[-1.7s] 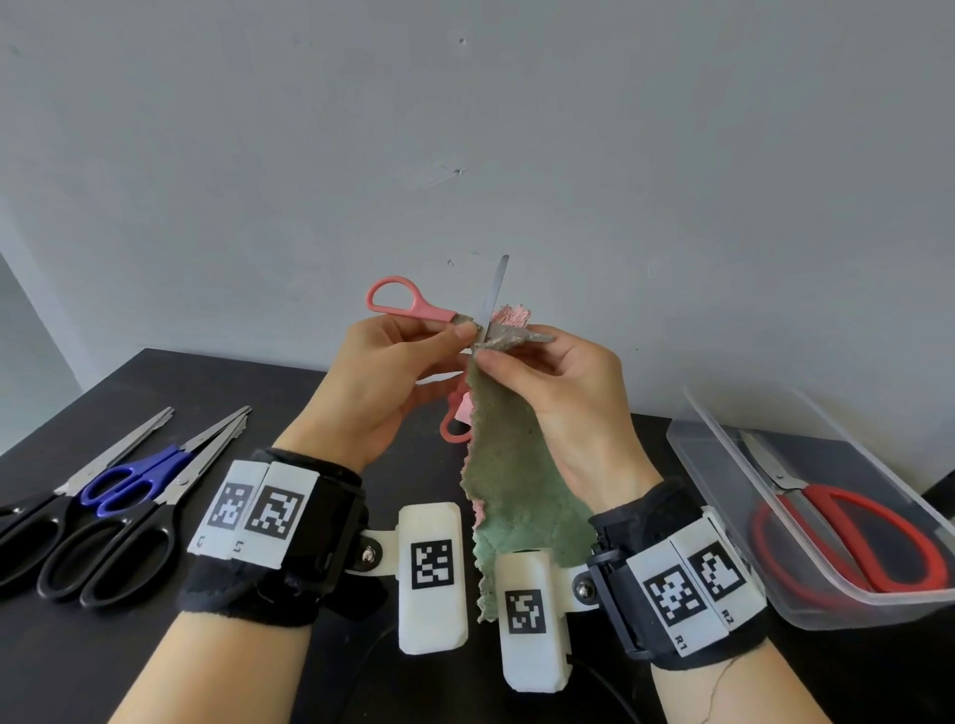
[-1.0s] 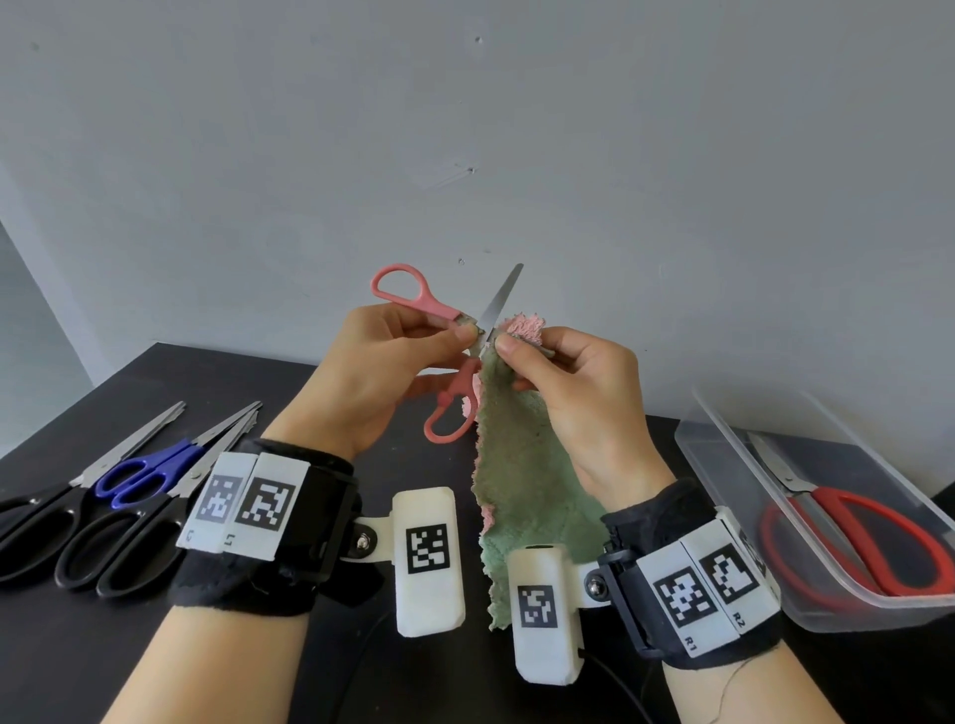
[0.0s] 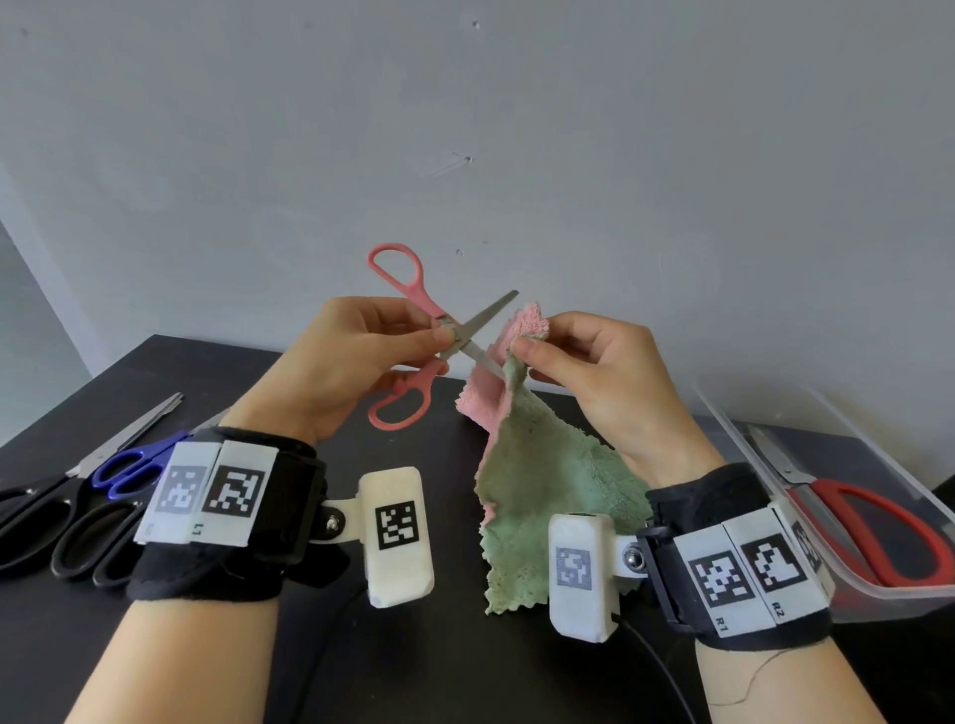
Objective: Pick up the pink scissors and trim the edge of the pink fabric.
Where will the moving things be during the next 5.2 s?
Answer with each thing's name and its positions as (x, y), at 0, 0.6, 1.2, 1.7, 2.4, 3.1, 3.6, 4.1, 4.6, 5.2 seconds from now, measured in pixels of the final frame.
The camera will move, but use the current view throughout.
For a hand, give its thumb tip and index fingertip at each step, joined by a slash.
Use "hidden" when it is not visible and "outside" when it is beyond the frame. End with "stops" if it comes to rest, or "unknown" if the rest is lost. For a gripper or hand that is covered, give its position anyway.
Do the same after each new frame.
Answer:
pink scissors: (445, 334) (455, 340) (457, 331) (437, 325) (437, 318) (427, 313) (459, 321) (466, 321) (457, 321) (448, 324)
green and pink cloth: (537, 455) (536, 467) (535, 467) (530, 467) (532, 466) (536, 452) (530, 443) (520, 449) stops
left hand: (455, 339)/(459, 342) (464, 339)/(460, 343) (466, 329)/(465, 333) (444, 320)/(444, 325) (446, 313)/(449, 319) (437, 311)/(435, 320) (472, 319)/(464, 331) (475, 334)/(468, 341) (465, 336)/(458, 341) (453, 337)/(450, 343)
right hand: (517, 344)/(512, 342) (499, 345)/(484, 354) (488, 349)/(485, 364) (493, 352)/(490, 369) (500, 343)/(499, 356) (541, 308)/(524, 310) (516, 314)/(497, 307) (497, 328)/(484, 329) (498, 323)/(483, 334) (515, 314)/(499, 316)

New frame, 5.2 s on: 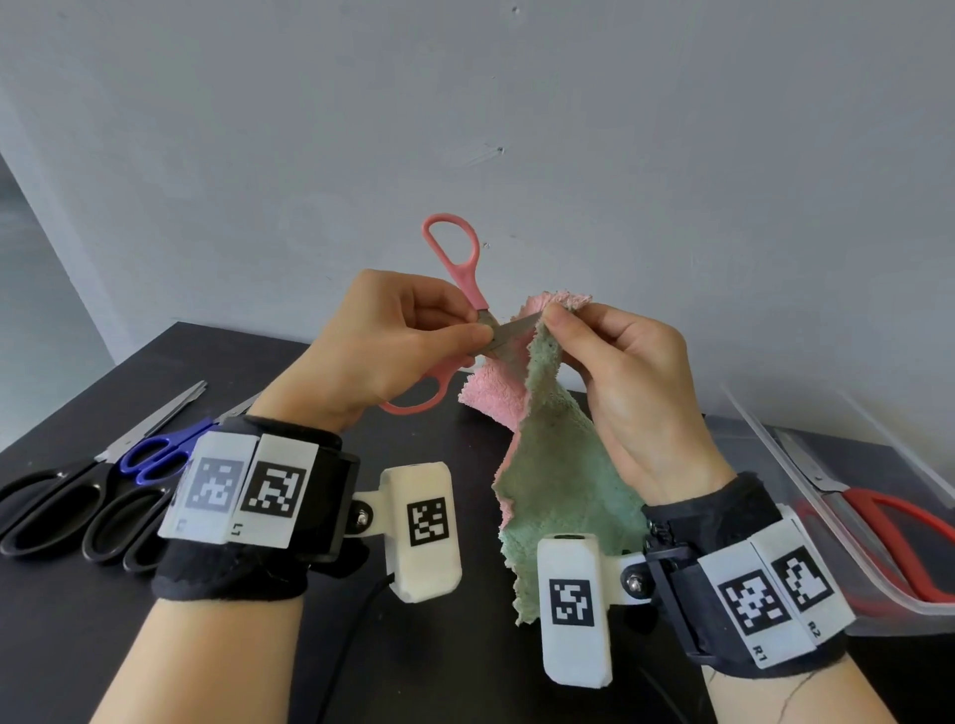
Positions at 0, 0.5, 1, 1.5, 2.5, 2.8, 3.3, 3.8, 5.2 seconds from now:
pink scissors: (480, 319) (467, 362) (474, 368) (483, 364) (451, 360) (430, 339) (408, 408) (382, 446) (442, 485)
green and pink cloth: (549, 451) (558, 465) (554, 479) (552, 484) (560, 475) (554, 475) (556, 517) (559, 561) (566, 606)
left hand: (484, 333)/(482, 339) (470, 366)/(475, 362) (473, 378)/(476, 367) (482, 380)/(486, 369) (451, 364)/(449, 365) (443, 335)/(439, 339) (417, 417)/(417, 426) (365, 483)/(413, 455) (462, 498)/(460, 488)
right hand: (550, 310)/(533, 312) (531, 352)/(529, 352) (498, 364)/(487, 376) (496, 379)/(492, 389) (523, 363)/(524, 370) (531, 367)/(527, 369) (525, 414)/(515, 417) (527, 471)/(522, 476) (485, 525)/(474, 500)

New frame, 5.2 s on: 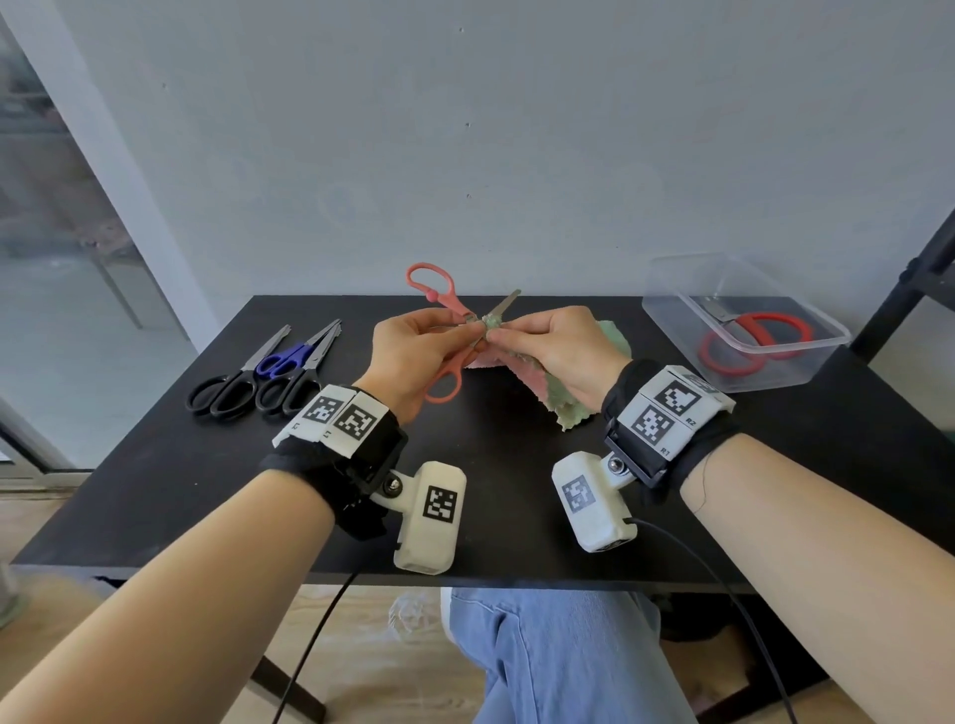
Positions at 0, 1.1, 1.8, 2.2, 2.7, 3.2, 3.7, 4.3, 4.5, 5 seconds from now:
pink scissors: (466, 322) (448, 316) (466, 352) (469, 351) (464, 350) (461, 355) (459, 346) (432, 337) (444, 342) (447, 346)
left hand: (478, 327)/(476, 325) (452, 317)/(451, 315) (476, 372)/(474, 367) (471, 371)/(469, 362) (468, 369)/(465, 362) (465, 372)/(465, 363) (463, 364)/(463, 356) (436, 348)/(437, 342) (447, 351)/(448, 345) (454, 352)/(456, 350)
right hand: (493, 336)/(485, 332) (509, 343)/(505, 343) (495, 351)/(490, 351) (477, 373)/(478, 379) (493, 363)/(493, 373) (506, 364)/(503, 369) (508, 351)/(510, 354) (538, 335)/(536, 341) (522, 334)/(522, 339) (509, 324)/(500, 320)

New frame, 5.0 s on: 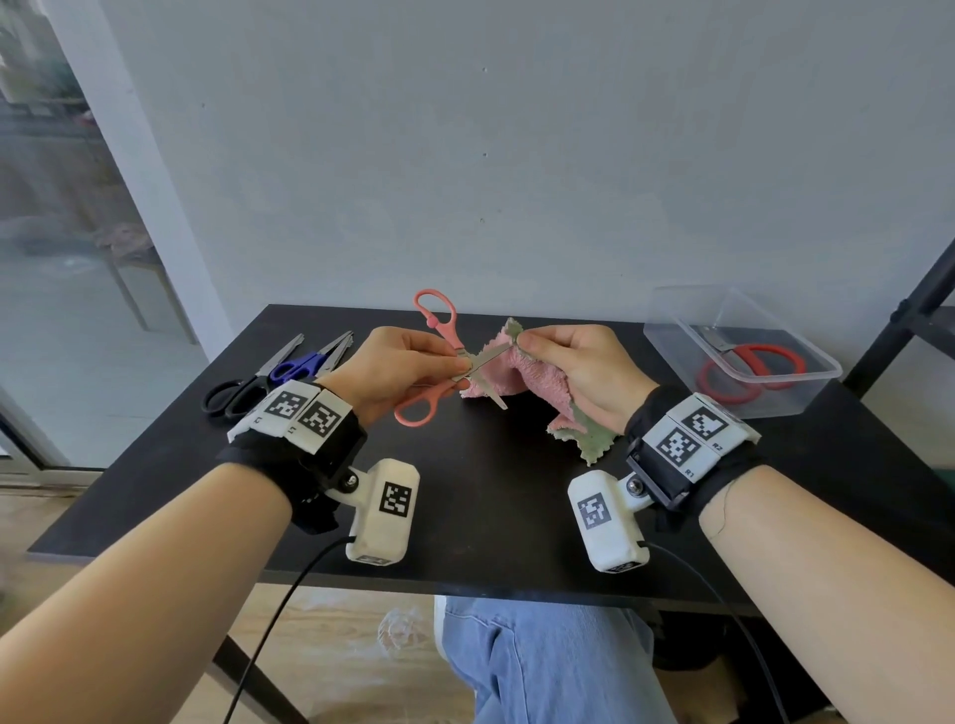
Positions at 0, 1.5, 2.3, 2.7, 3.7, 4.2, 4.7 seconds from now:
pink scissors: (458, 361) (443, 367) (467, 373) (469, 372) (429, 355) (429, 320) (447, 313)
green and pink cloth: (542, 384) (537, 393) (545, 403) (547, 410) (544, 399) stops
left hand: (465, 367)/(466, 366) (448, 377)/(449, 371) (470, 388)/(470, 378) (467, 390)/(468, 378) (431, 365)/(430, 358) (440, 325)/(429, 310) (440, 294)/(434, 291)
right hand: (518, 343)/(510, 340) (527, 350)/(525, 355) (477, 368)/(483, 383) (480, 388)/(475, 392) (526, 378)/(530, 381) (517, 376)/(519, 370) (500, 383)/(504, 374)

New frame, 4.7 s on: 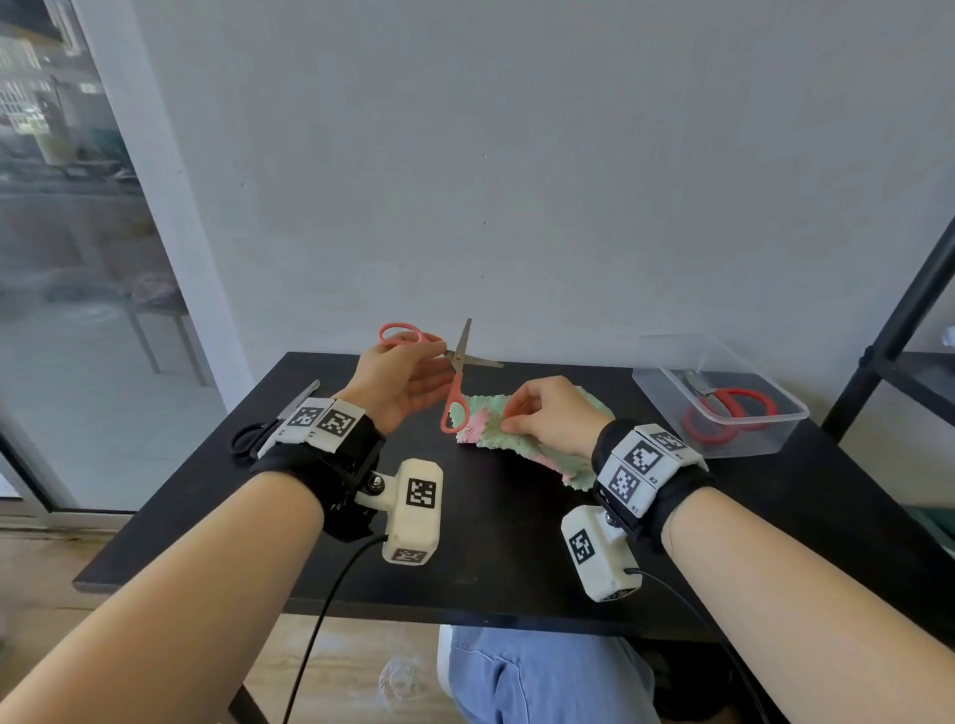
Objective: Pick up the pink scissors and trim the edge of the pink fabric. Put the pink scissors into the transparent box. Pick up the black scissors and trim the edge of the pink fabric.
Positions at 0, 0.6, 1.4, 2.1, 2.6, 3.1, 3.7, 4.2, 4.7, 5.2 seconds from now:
pink scissors: (452, 364) (467, 346) (484, 358) (540, 365) (630, 354) (745, 383) (728, 406) (691, 410) stops
left hand: (446, 349)/(441, 345) (451, 322)/(445, 326) (465, 358)/(463, 360) (544, 360)/(540, 369) (597, 345)/(599, 352) (654, 388)/(655, 393) (699, 396)/(680, 405) (631, 380)/(624, 384) (425, 379)/(425, 386) (268, 425)/(279, 429)
right hand: (500, 426)/(503, 418) (478, 379)/(480, 390) (501, 378)/(502, 390) (547, 365)/(550, 380) (651, 366)/(651, 369) (765, 380)/(761, 387) (750, 385)/(747, 402) (709, 374)/(708, 389) (483, 377)/(485, 383) (344, 430)/(357, 430)

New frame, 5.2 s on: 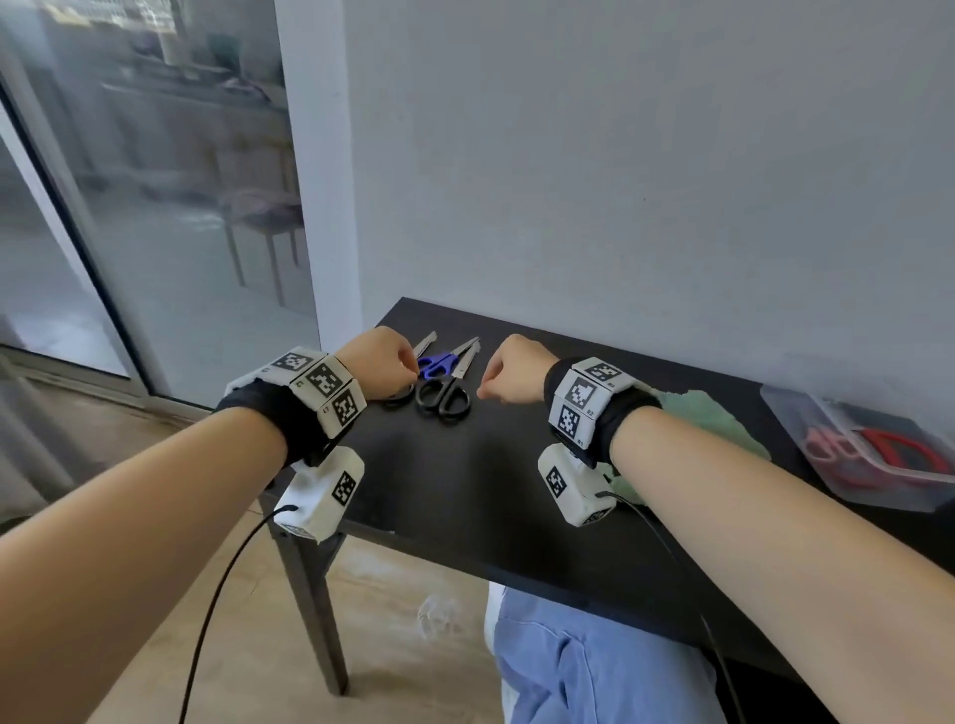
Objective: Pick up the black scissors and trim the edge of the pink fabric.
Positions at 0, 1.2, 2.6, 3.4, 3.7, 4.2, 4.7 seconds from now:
green and pink cloth: (694, 425) (694, 425) (694, 425) (694, 425) (694, 425) (652, 441) (656, 416)
black scissors: (451, 385) (500, 367) (650, 353) (620, 355) (570, 357) (561, 378) (587, 360)
left hand: (408, 372)/(415, 377) (481, 394)/(468, 371) (610, 327)/(600, 332) (628, 350)/(624, 353) (584, 356)/(579, 355) (575, 373)/(574, 374) (601, 359)/(606, 366)
right hand: (477, 391)/(485, 393) (515, 381)/(524, 383) (691, 384)/(679, 365) (655, 381)/(646, 364) (650, 423)/(641, 418) (633, 491)/(633, 476) (659, 390)/(659, 384)

